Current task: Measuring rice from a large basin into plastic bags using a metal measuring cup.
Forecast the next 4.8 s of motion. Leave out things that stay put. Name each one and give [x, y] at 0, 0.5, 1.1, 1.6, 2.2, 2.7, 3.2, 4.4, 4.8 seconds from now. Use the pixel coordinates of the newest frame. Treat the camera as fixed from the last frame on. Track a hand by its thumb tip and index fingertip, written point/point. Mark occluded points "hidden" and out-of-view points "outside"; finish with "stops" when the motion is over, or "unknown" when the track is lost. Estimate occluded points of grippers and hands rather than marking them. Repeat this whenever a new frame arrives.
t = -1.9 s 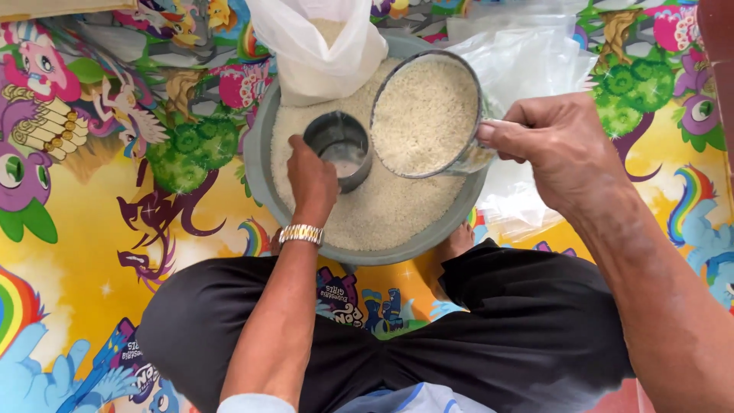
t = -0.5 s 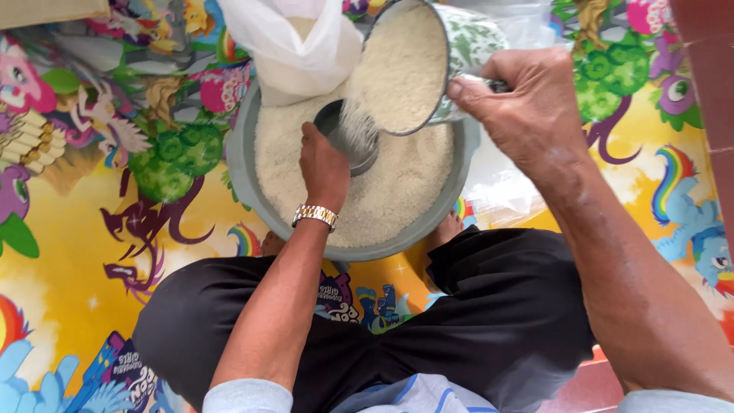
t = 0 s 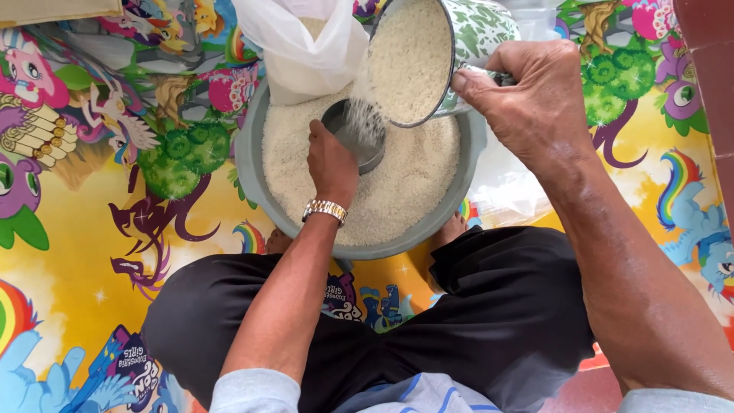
green and white enamel mug: [438, 60] [442, 57] [427, 48] [436, 42] [434, 43] [432, 43] [437, 39] [418, 45] [410, 48]
left hand: [335, 146]/[326, 130] [322, 148]/[315, 137] [272, 149]/[275, 134] [256, 154]/[261, 139] [249, 151]/[257, 139] [245, 153]/[252, 141] [243, 150]/[249, 140] [241, 148]/[245, 135] [239, 148]/[241, 133]
right hand: [459, 76]/[471, 89] [459, 75]/[471, 87] [445, 62]/[463, 75] [448, 52]/[468, 64] [450, 48]/[471, 59] [454, 48]/[475, 57] [458, 39]/[481, 51] [449, 37]/[473, 57] [441, 37]/[453, 26]

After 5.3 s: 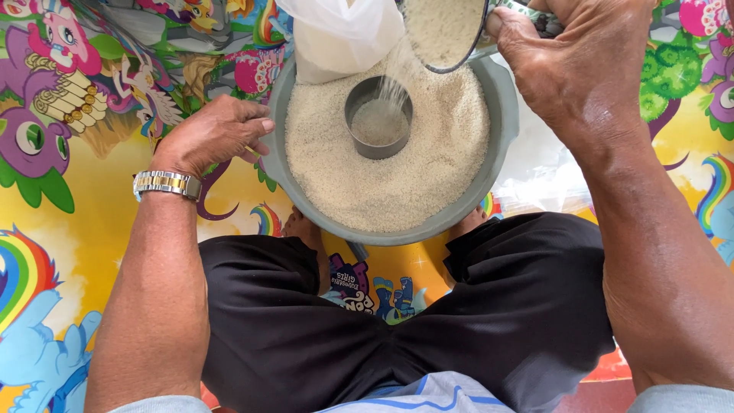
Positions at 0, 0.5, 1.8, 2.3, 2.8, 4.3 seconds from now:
left hand: [266, 128]/[270, 117] [263, 127]/[270, 117] [262, 125]/[267, 116] [262, 126]/[270, 119] [261, 126]/[267, 132] [256, 126]/[262, 132]
right hand: [494, 13]/outside [489, 10]/outside [486, 5]/[511, 18] outside/[524, 35] outside/[524, 21] [484, 2]/[504, 5]

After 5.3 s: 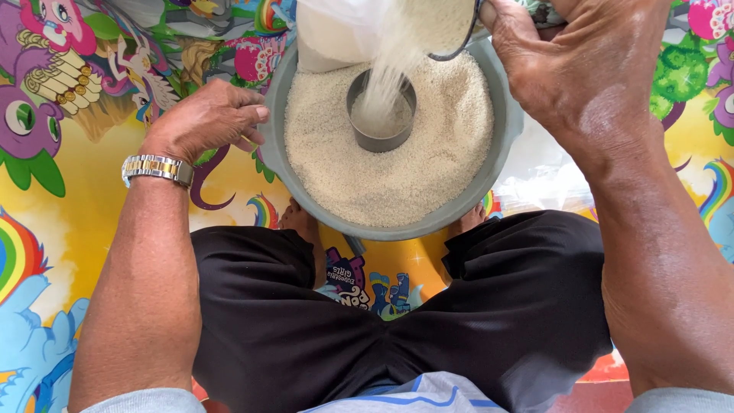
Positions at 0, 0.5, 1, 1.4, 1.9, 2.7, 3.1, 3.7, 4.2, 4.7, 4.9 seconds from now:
green and white enamel mug: [454, 21] [464, 21] [460, 21] [453, 19] [448, 21] [441, 23] [447, 21] [446, 22] [445, 20] [440, 24] [435, 24]

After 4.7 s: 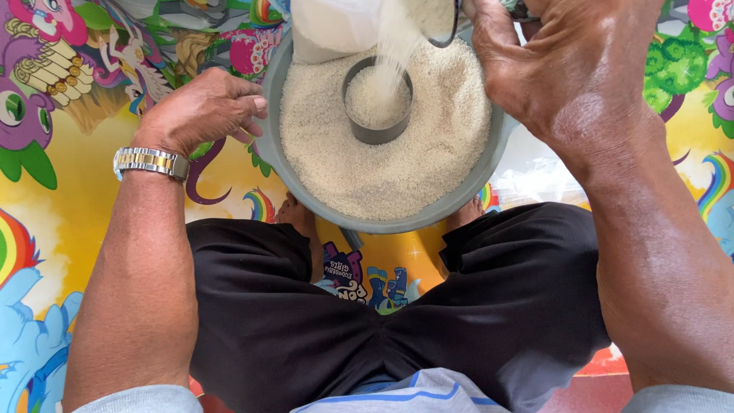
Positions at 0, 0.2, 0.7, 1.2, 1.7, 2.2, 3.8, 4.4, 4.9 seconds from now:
green and white enamel mug: [443, 15] [437, 15] [439, 15] [443, 19] [427, 22] [447, 24] [421, 25] [452, 34] [424, 33]
left hand: [257, 108]/[260, 120] [258, 109]/[261, 120] [257, 108]/[260, 120] [262, 106]/[265, 115] [263, 107]/[267, 115] [263, 105]/[265, 115] [266, 103]/[269, 113] [266, 99]/[270, 110] [274, 100]/[278, 113]
right hand: outside/[510, 30] outside/[499, 27] outside/[500, 21] outside/[493, 12] outside/[472, 17] outside/[495, 16] outside/[466, 25] [477, 32]/[480, 24] [443, 28]/[450, 36]

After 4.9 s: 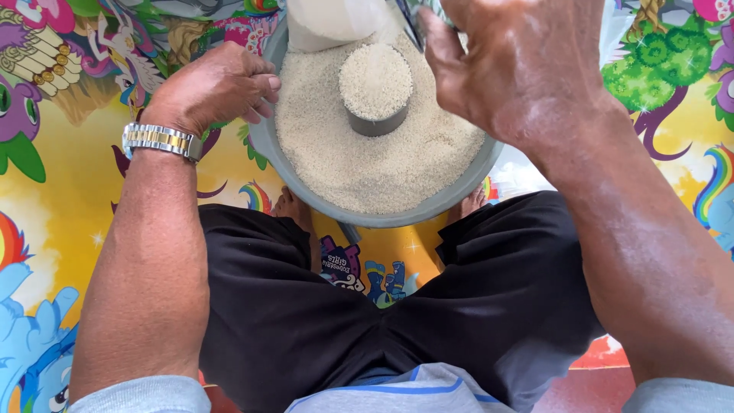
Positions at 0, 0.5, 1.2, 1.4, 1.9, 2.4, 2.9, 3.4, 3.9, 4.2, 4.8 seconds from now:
green and white enamel mug: [427, 14] [452, 18] [472, 19] [539, 20] [644, 30] [547, 101] [563, 93] stops
gray plastic pipe: [349, 232] [349, 232] [349, 232] [349, 232] [349, 232] [349, 232] [349, 232] [349, 232] [219, 164] [335, 56] [379, 44]
left hand: [269, 86]/[273, 100] [266, 84]/[272, 93] [273, 83]/[277, 95] [272, 84]/[273, 98] [262, 84]/[263, 97] [226, 107]/[228, 119] [301, 240]/[290, 198] [355, 206]/[344, 197] [257, 172]/[242, 178] [291, 103]/[282, 86] [336, 71]/[321, 50]
right hand: [445, 10]/[452, 19] [482, 21]/[490, 33] [497, 43]/[503, 61] outside/[566, 34] [684, 25]/[681, 41] [549, 134]/[546, 138] [575, 151]/[578, 154] [722, 165]/[727, 140] [598, 12]/outside [437, 26]/outside [447, 53]/[422, 26]

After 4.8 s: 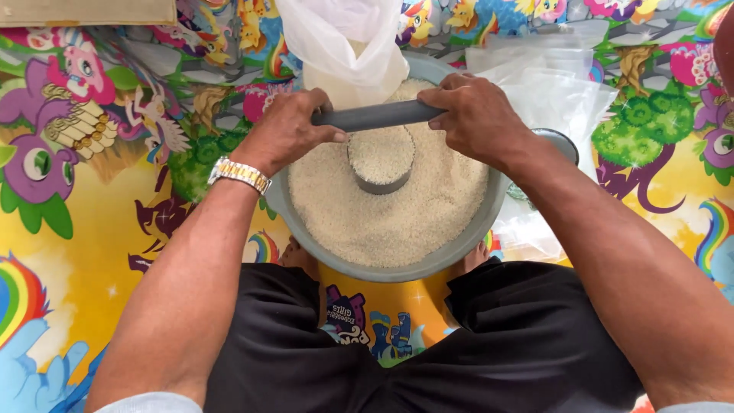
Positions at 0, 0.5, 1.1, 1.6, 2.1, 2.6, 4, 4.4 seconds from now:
gray plastic pipe: [378, 116] [369, 114] [370, 119] [367, 125] [369, 130] [370, 132] stops
left hand: [341, 138]/[327, 121] [326, 127]/[328, 112] [328, 135]/[327, 119] [326, 140]/[325, 124] [333, 148]/[327, 130] [335, 151]/[328, 133] stops
right hand: [440, 120]/[416, 99] [436, 117]/[414, 100] [435, 126]/[415, 110] [434, 131]/[415, 117] [428, 134]/[413, 113] [432, 136]/[415, 117] [431, 139]/[416, 129] [432, 140]/[417, 128]

